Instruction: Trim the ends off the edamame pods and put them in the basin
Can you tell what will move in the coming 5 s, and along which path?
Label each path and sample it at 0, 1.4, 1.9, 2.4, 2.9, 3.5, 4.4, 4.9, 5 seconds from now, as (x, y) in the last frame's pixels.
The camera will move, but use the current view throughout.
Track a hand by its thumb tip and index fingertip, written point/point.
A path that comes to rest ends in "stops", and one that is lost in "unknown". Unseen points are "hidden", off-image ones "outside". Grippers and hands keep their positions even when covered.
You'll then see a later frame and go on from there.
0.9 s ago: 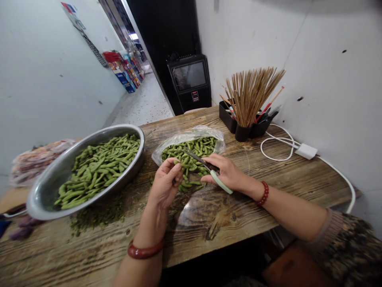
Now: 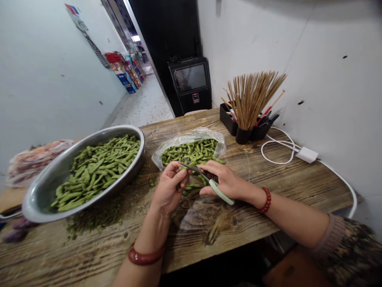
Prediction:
scissors with mint green handles: (209, 181) (211, 173) (214, 174) (210, 174) (208, 178) (207, 176) (207, 175) (210, 177) (211, 174)
handful of edamame pods: (181, 170) hidden (181, 175) (183, 172) (182, 175) (182, 175) (183, 171) (180, 173) (173, 180)
left hand: (188, 171)/(182, 168) (197, 185)/(199, 182) (192, 176)/(190, 174) (188, 170)/(189, 168) (192, 174)/(190, 170) (192, 174)/(192, 171) (191, 172)/(185, 168) (185, 170)/(181, 167) (180, 168)/(177, 166)
right hand: (200, 195)/(197, 170) (202, 184)/(200, 171) (203, 181)/(200, 166) (202, 186)/(199, 167) (203, 193)/(197, 169) (203, 190)/(197, 171) (202, 193)/(197, 166) (203, 188)/(199, 170) (203, 185)/(200, 168)

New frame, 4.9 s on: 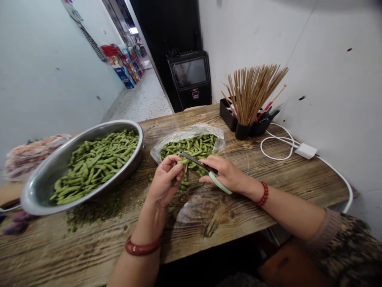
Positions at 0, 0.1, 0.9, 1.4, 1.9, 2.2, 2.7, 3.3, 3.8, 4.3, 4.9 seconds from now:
scissors with mint green handles: (208, 171) (209, 169) (210, 168) (211, 164) (212, 164) (211, 164) (210, 165) (212, 162) (209, 171) (209, 171) (207, 173)
handful of edamame pods: (178, 167) (171, 174) (170, 172) (169, 171) hidden hidden hidden hidden (185, 167) (185, 165) (180, 170)
left hand: (183, 165)/(179, 162) (178, 163)/(175, 160) (194, 187)/(197, 187) (178, 173)/(178, 174) (143, 181)/(145, 182) (177, 179)/(176, 182) (191, 176)/(189, 177) (193, 175)/(194, 175) (189, 166)/(191, 167) (191, 165)/(193, 165) (193, 168)/(195, 166)
right hand: (201, 183)/(197, 165) (201, 180)/(198, 163) (201, 177)/(200, 162) (203, 174)/(201, 158) (203, 172)/(202, 157) (203, 173)/(201, 159) (202, 174)/(200, 159) (203, 170)/(202, 155) (202, 182)/(197, 161) (202, 182)/(197, 161) (202, 187)/(196, 165)

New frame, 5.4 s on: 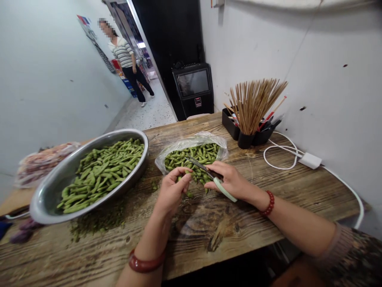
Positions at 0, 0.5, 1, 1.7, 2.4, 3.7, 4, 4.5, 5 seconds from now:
handful of edamame pods: (184, 173) (181, 176) (182, 179) (183, 178) (177, 175) (193, 186) (187, 177) (183, 178) (183, 178)
left hand: (192, 175)/(192, 172) (192, 175)/(188, 172) (193, 177)/(192, 173) (192, 177)/(192, 174) (185, 173)/(186, 169) (207, 188)/(207, 187) (197, 178)/(194, 177) stops
right hand: (205, 189)/(202, 172) (205, 196)/(199, 173) (206, 194)/(200, 172) (206, 192)/(200, 174) (206, 188)/(203, 172) (207, 185)/(203, 176) (207, 182)/(205, 167) (206, 193)/(201, 173) (205, 198)/(200, 176)

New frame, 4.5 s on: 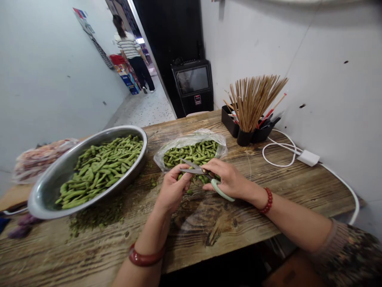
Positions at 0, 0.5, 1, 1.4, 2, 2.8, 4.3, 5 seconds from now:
handful of edamame pods: (181, 175) (182, 175) (179, 174) (176, 177) (180, 178) (166, 174) (177, 174) (179, 175)
left hand: (193, 172)/(192, 169) (194, 173)/(193, 171) (192, 172)/(189, 170) (182, 167)/(179, 165) (188, 169)/(183, 168) (170, 164)/(172, 162) (187, 173)/(184, 171) (190, 172)/(187, 171)

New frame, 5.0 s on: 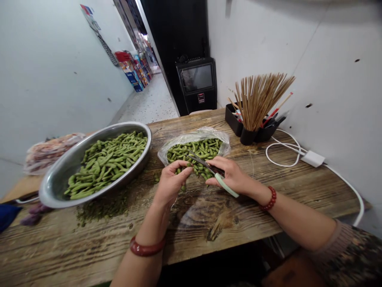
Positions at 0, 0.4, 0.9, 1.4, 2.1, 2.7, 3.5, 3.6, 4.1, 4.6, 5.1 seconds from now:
scissors with mint green handles: (214, 173) (214, 173) (213, 173) (210, 174) (212, 175) (213, 173) (213, 174) (214, 174) (217, 167) (229, 152) (225, 153)
left hand: (193, 168)/(190, 167) (190, 168)/(191, 160) (193, 168)/(189, 166) (196, 168)/(195, 166) (195, 168)/(193, 167) (187, 164)/(181, 164) (189, 165)/(185, 165) (184, 164)/(181, 163) (146, 143)/(145, 142) (180, 156)/(180, 151) (205, 172)/(213, 169)
right hand: (206, 185)/(204, 167) (206, 184)/(204, 167) (206, 184)/(203, 169) (207, 188)/(201, 167) (206, 185)/(203, 169) (205, 186)/(204, 166) (204, 185)/(203, 171) (205, 183)/(204, 171) (208, 175)/(207, 163) (216, 156)/(215, 146) (215, 158)/(214, 148)

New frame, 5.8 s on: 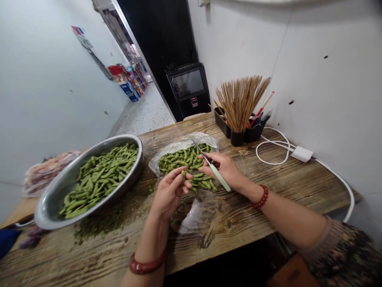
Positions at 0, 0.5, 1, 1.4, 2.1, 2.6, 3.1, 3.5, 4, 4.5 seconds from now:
scissors with mint green handles: (211, 164) (203, 180) (200, 182) (199, 183) (200, 184) (204, 178) (200, 182) (200, 183) (208, 174) (206, 173)
single edamame pod: (187, 175) (182, 178) (181, 182) (180, 186) (180, 184) (174, 178) (176, 177) (180, 178) (170, 176) hidden
left hand: (186, 176)/(188, 169) (186, 180)/(185, 174) (185, 180)/(185, 175) (189, 184)/(187, 179) (188, 183)/(188, 181) (177, 178)/(176, 176) (177, 179)/(175, 177) (181, 180)/(180, 178) (170, 176)/(169, 173) (194, 188)/(196, 186)
right hand: (199, 171)/(199, 161) (197, 190)/(193, 175) (199, 194)/(190, 174) (198, 197)/(189, 176) (198, 195)/(189, 178) (197, 190)/(194, 172) (195, 198)/(190, 174) (194, 198)/(191, 176) (198, 181)/(197, 166) (197, 183)/(196, 168)

